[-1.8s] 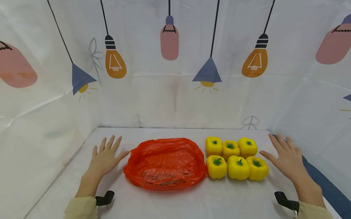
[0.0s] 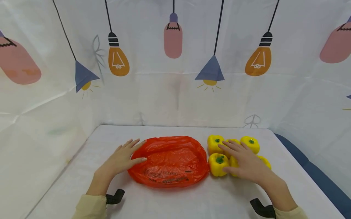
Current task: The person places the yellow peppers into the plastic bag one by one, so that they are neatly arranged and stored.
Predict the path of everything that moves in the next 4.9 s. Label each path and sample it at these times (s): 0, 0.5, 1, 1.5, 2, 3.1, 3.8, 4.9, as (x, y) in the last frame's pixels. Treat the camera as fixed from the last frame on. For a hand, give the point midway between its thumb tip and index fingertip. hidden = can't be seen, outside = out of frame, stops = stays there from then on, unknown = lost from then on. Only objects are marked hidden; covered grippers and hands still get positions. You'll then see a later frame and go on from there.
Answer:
yellow bell pepper: (218, 165) (218, 165) (218, 166) (217, 162) (213, 153) (163, 154) stops
left hand: (145, 151) (144, 157) (143, 157) (142, 156) (144, 156) (148, 158) stops
right hand: (222, 160) (217, 167) (216, 167) (217, 163) (213, 154) (160, 155) (160, 154) (199, 154)

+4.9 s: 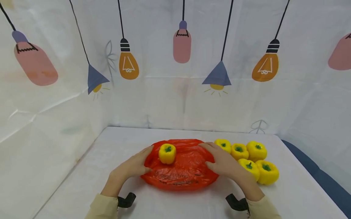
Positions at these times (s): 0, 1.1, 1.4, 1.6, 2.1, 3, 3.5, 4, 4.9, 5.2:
yellow bell pepper: (248, 170) (246, 172) (245, 172) (242, 171) (232, 168) (201, 152) (186, 156) (183, 153) stops
right hand: (203, 155) (244, 172) (243, 171) (239, 171) (229, 167) (200, 151) (184, 155) (182, 152) (191, 153) (198, 154)

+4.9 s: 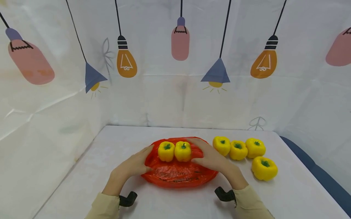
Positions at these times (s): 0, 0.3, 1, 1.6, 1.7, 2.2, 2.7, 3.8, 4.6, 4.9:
yellow bell pepper: (264, 168) (264, 168) (264, 168) (264, 168) (263, 168) (263, 171) (253, 168) (214, 152) (200, 153) (200, 153)
right hand: (190, 151) (197, 152) (228, 159) (258, 164) (261, 166) (262, 170) (252, 169) (213, 151) (197, 153) (198, 153)

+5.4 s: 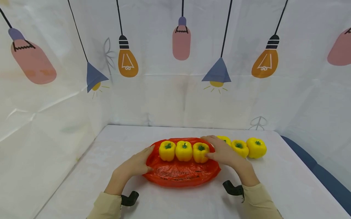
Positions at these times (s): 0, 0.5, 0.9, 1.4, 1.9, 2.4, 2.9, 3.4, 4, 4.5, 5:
yellow bell pepper: (223, 144) (223, 144) (222, 145) (222, 146) (221, 140) (207, 145) (185, 157) (170, 163) (164, 166) stops
right hand: (204, 148) (217, 140) (220, 145) (220, 146) (220, 140) (205, 145) (182, 157) (165, 165) (161, 169) (167, 166) (188, 151)

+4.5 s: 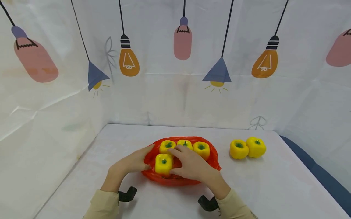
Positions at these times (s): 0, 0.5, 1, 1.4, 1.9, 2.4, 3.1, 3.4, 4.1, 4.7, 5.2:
yellow bell pepper: (239, 149) (239, 149) (238, 149) (238, 149) (236, 151) (231, 149) (214, 149) (204, 153) (186, 166) (183, 169) (183, 169)
right hand: (168, 164) (189, 150) (219, 141) (234, 145) (235, 151) (230, 148) (213, 149) (203, 154) (184, 167) (181, 171) (189, 165)

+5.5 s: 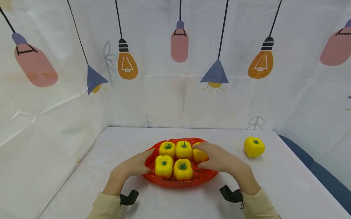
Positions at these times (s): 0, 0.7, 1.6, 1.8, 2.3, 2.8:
yellow bell pepper: (254, 147) (254, 147) (252, 147) (251, 148) (244, 147) (226, 144)
right hand: (196, 159) (221, 145) (250, 147) (252, 148) (243, 146) (226, 143)

